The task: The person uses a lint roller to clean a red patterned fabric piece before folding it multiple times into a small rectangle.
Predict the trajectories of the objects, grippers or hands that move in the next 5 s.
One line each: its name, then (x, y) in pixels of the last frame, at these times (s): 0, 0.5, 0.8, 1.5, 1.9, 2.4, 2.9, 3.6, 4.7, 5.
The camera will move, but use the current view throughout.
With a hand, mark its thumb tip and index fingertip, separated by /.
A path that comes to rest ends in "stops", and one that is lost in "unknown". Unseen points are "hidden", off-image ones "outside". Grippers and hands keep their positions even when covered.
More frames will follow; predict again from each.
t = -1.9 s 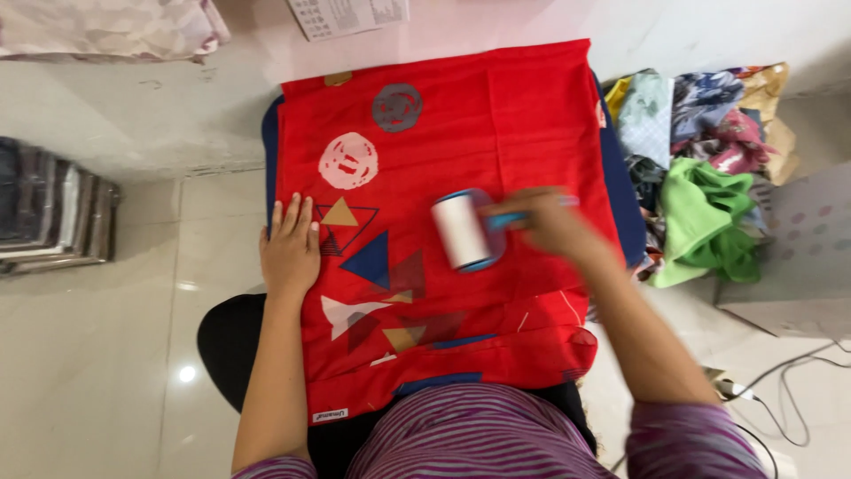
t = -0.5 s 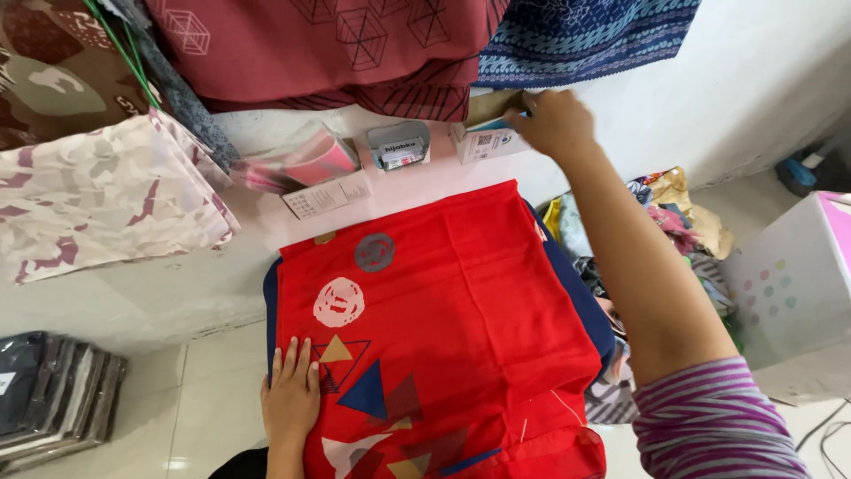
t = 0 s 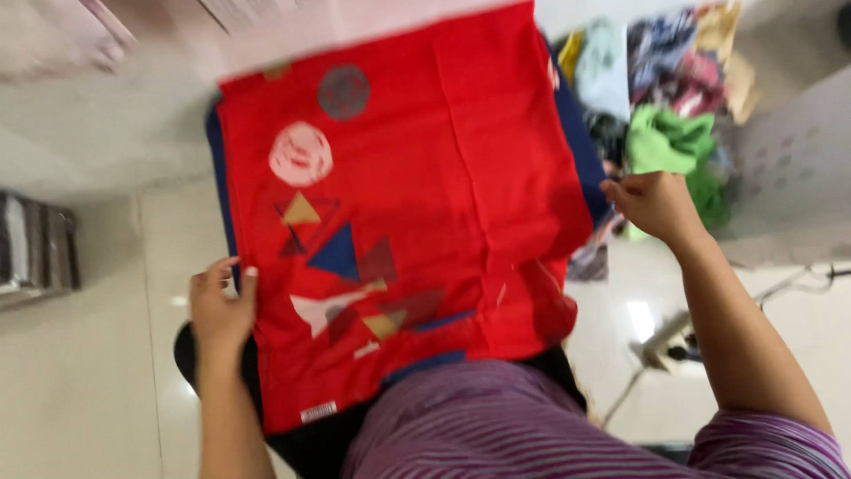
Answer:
red patterned fabric: (399, 213) (414, 218) (408, 222) (416, 152) (395, 149) (388, 138) stops
left hand: (250, 271)/(236, 260) (264, 318)/(260, 328) (241, 320)/(252, 320) (160, 96)/(172, 104) (210, 98)/(207, 102) (225, 94)/(183, 75) (288, 129)/(271, 109) (308, 186)/(295, 153) (246, 255)/(238, 257) (245, 257)/(240, 260)
right hand: (604, 182)/(623, 211) (577, 248)/(587, 255) (589, 251)/(575, 242) outside (523, 25)/(530, 38) (498, 27)/(512, 13) (482, 68)/(493, 38) (508, 130)/(516, 93) (574, 168)/(591, 167) (578, 163)/(601, 166)

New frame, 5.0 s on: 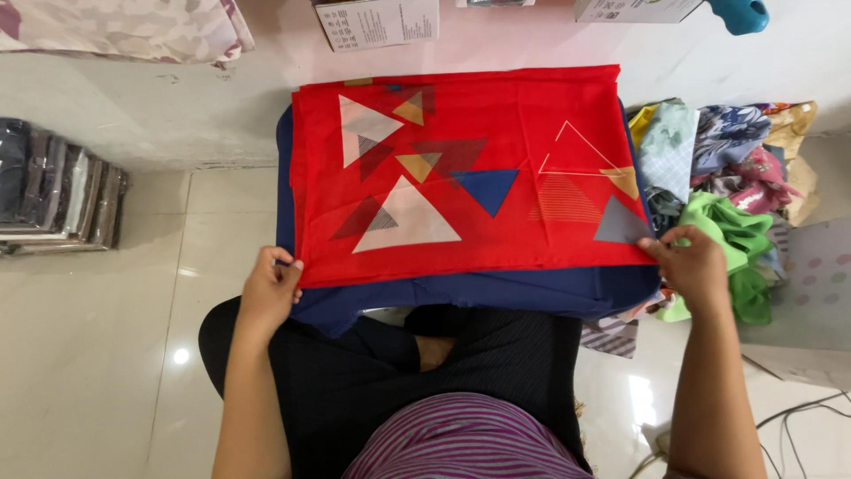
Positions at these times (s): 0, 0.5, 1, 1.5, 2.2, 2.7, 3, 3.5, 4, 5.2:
blue-handled lint roller: (734, 11) (734, 11) outside (550, 181) (550, 164) (485, 190) (390, 202) (667, 202) (385, 238) outside
left hand: (297, 262)/(291, 264) (309, 244)/(301, 225) (339, 212)/(336, 184) (330, 210)/(333, 185) (321, 213)/(319, 184) (322, 208)/(323, 184) (322, 210)/(323, 183) (323, 210)/(324, 184) (322, 211)/(324, 185) (327, 204)/(325, 175)
right hand: (642, 240)/(665, 248) (742, 138)/(744, 147) outside (566, 162)/(589, 184) (567, 151)/(580, 155) (506, 175)/(529, 179) (400, 184)/(423, 190) (684, 189)/(704, 201) (406, 220)/(425, 230) outside

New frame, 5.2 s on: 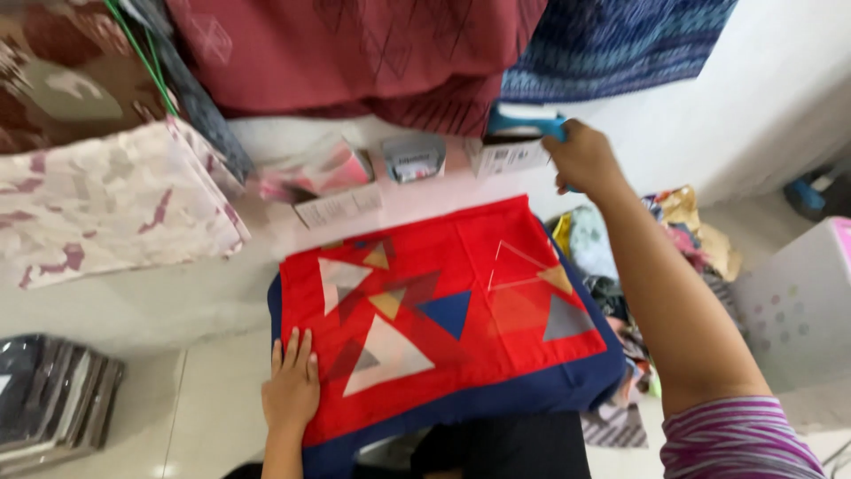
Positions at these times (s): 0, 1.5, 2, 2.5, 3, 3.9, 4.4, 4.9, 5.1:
red patterned fabric: (432, 313) (428, 310) (443, 342) (436, 339) (450, 363) (430, 343) (425, 350) stops
blue-handled lint roller: (543, 126) (528, 153) stops
left hand: (312, 359)/(308, 333) (262, 424)/(264, 426) (282, 346)/(282, 342) (308, 361)/(312, 353) (304, 458)/(312, 469) (299, 290)/(279, 287) (283, 291)/(280, 295) stops
right hand: (548, 144)/(555, 151) (615, 322)/(614, 319) (574, 279)/(570, 273) (542, 294)/(545, 285) (600, 359)/(611, 374) (511, 231)/(523, 224) (527, 225)/(526, 222) stops

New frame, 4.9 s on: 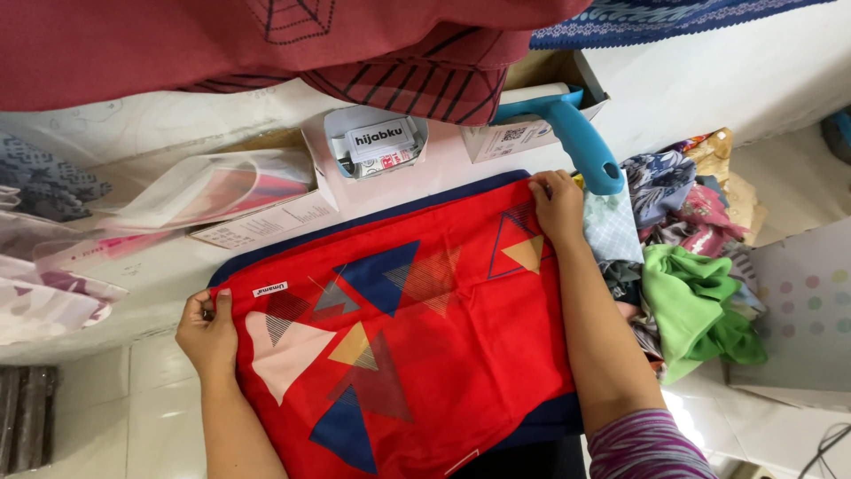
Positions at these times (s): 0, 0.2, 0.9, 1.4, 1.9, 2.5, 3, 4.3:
red patterned fabric: (406, 333) (403, 336) (418, 336) (423, 330) (423, 330) (425, 330) (427, 327) (422, 347)
left hand: (222, 292)/(217, 294) (222, 294)/(218, 295) (226, 290)/(218, 286) (206, 292)/(222, 294) (217, 291)/(215, 289) (248, 317)/(251, 314) (220, 285)/(223, 284) (145, 307)/(135, 299)
right hand: (532, 182)/(531, 179) (528, 185)/(532, 178) (534, 182)/(537, 168) (534, 183)/(533, 168) (536, 182)/(533, 168) (536, 184)/(528, 170) (537, 184)/(530, 171) (615, 169)/(612, 160)

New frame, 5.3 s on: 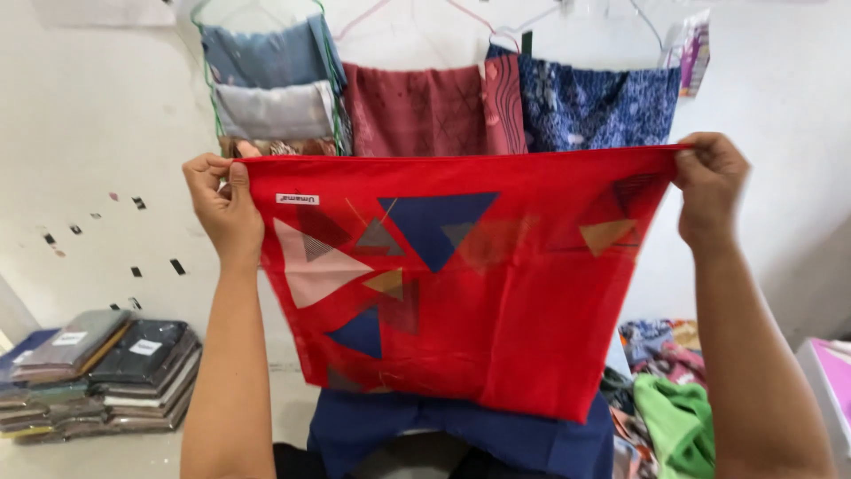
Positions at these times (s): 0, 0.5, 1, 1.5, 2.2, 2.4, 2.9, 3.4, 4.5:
red patterned fabric: (459, 273) (460, 338) (452, 360) (451, 372) stops
left hand: (234, 163)/(226, 170) (314, 234)/(318, 241) (346, 295)/(353, 294) (360, 311)/(363, 307) (359, 325)/(347, 315) (424, 344)/(419, 325) (352, 355)/(342, 340) (395, 328)/(385, 316) (396, 324)/(384, 314)
right hand: (678, 157)/(682, 150) (600, 241)/(598, 237) (548, 284)/(546, 280) (519, 304)/(524, 292) (523, 317)/(536, 303) (448, 342)/(450, 325) (546, 340)/(559, 329) (527, 318)/(522, 302) (504, 322)/(509, 308)

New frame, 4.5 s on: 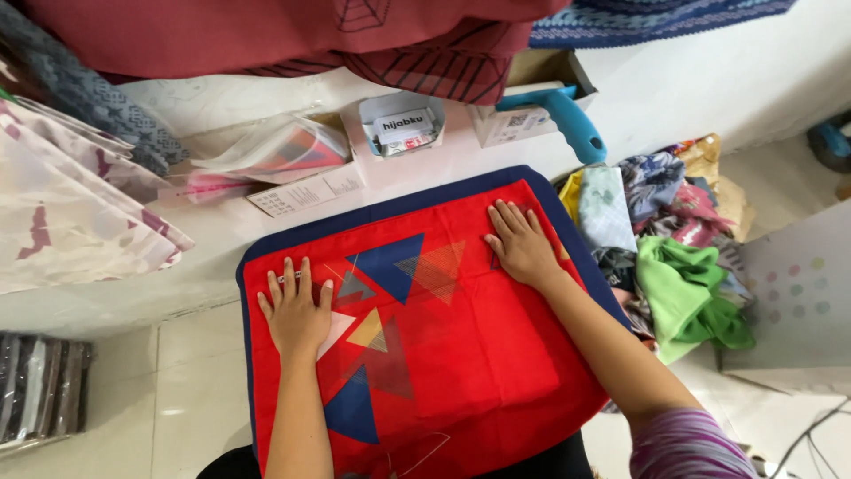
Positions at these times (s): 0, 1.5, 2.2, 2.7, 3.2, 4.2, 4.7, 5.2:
blue-handled lint roller: (558, 108) (558, 108) (558, 108) (558, 108) (558, 108) (327, 283) (477, 218) (429, 259)
left hand: (329, 284)/(305, 263) (325, 292)/(305, 270) (318, 298)/(298, 276) (318, 292)/(301, 273) (309, 293)/(303, 283) (277, 321)/(264, 296) stops
right hand: (489, 234)/(492, 207) (519, 219)/(533, 193) (511, 218)/(527, 193) (513, 218)/(525, 193) (589, 101)/(610, 92) (322, 265)/(361, 267) (483, 200)/(506, 204) (445, 243)/(464, 239)

